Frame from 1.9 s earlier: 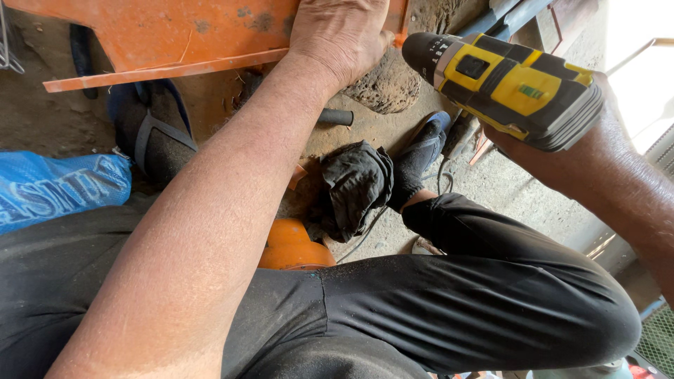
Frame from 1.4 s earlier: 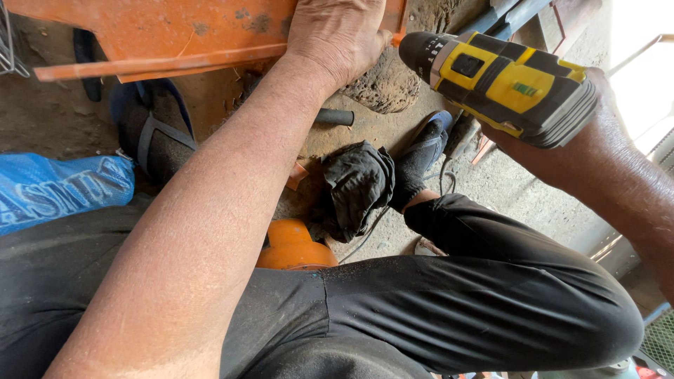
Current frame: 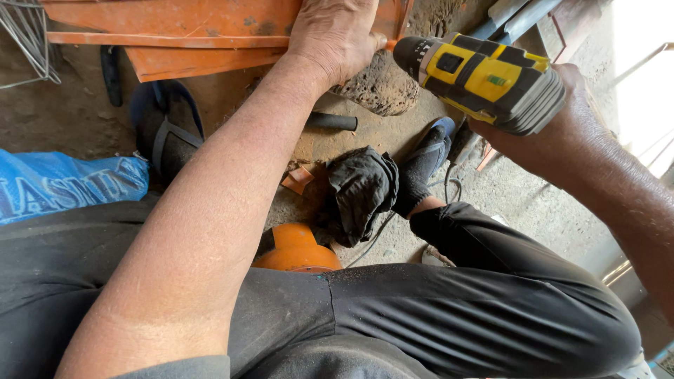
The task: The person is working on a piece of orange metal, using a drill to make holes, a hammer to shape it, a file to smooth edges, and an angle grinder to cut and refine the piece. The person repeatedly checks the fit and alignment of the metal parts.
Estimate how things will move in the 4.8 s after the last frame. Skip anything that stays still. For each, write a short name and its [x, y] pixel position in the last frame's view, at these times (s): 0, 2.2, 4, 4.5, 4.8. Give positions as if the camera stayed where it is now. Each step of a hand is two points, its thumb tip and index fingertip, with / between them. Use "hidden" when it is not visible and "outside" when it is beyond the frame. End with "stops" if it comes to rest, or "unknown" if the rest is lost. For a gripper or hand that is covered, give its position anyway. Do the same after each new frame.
yellow and black cordless drill: [479, 78] [531, 78] [461, 70] stops
hammer with black grip: [326, 121] [326, 121] [338, 112] [345, 119] [342, 127]
right hand: [472, 126]/[478, 95] [527, 63]/[520, 71] [316, 117]/[306, 101] [284, 132]/[276, 119] [246, 113]/[257, 100]

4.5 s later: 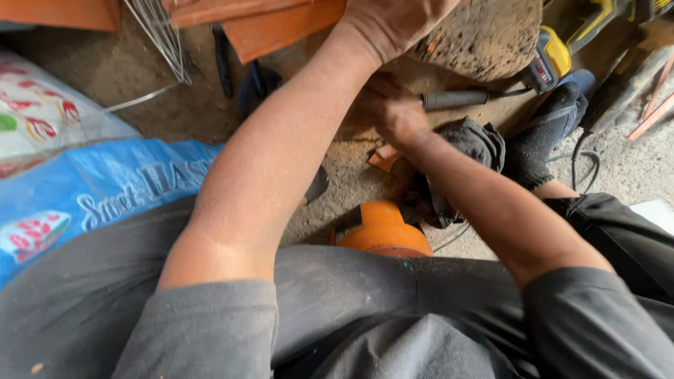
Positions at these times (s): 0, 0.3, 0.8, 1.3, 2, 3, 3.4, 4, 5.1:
right hand: [372, 113]/[364, 100] [337, 95]/[347, 81] [429, 119]/[420, 104] [523, 6]/outside outside outside outside outside outside

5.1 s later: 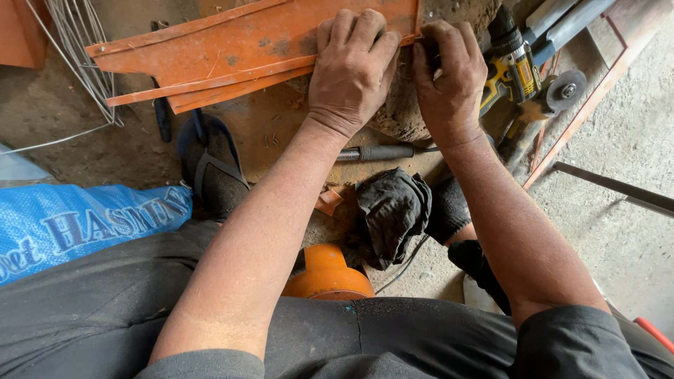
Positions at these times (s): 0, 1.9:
tapered orange sheet metal piece: [258, 51] [275, 23]
left hand: [395, 45]/[393, 34] [396, 60]/[405, 48]

